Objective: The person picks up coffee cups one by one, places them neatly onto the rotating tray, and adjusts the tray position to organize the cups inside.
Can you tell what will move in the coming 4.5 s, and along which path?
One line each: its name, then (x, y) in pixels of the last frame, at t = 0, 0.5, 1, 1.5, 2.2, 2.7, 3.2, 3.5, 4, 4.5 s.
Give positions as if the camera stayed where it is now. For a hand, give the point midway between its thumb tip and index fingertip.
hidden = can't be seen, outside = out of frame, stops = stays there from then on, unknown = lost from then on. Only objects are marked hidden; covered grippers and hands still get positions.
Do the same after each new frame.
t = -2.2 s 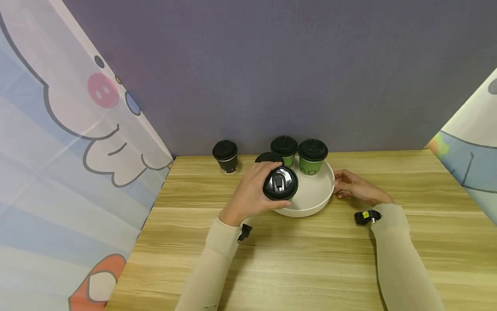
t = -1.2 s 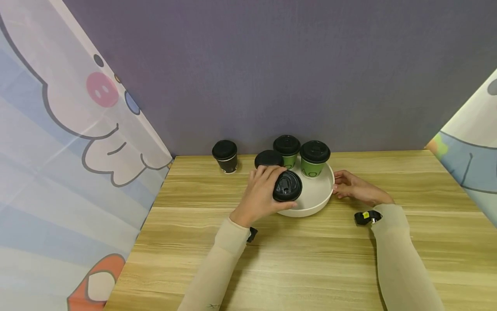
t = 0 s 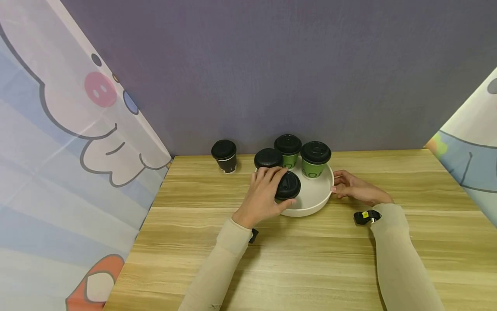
green paper coffee cup with black lid: (287, 188) (285, 187) (281, 186) (270, 182) stops
left hand: (293, 186) (291, 184) (288, 183) (271, 168) (226, 157) (225, 153) (224, 145) stops

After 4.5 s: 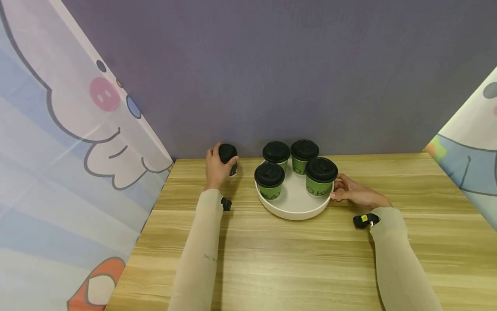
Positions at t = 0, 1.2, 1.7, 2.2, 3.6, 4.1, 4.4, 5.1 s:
black paper coffee cup with black lid: (228, 159) (228, 163) (227, 164) (225, 163) (246, 181) (263, 184) (273, 185) (288, 188)
left hand: (227, 149) (227, 160) (227, 161) (225, 156) (249, 172) (268, 179) (279, 182) (295, 187)

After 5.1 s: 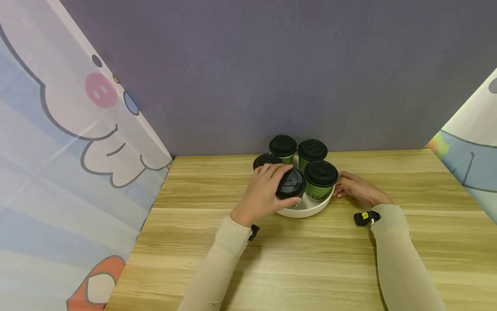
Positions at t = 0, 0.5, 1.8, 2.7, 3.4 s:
left hand: (297, 185) (300, 186) (302, 185) (301, 184) (272, 168)

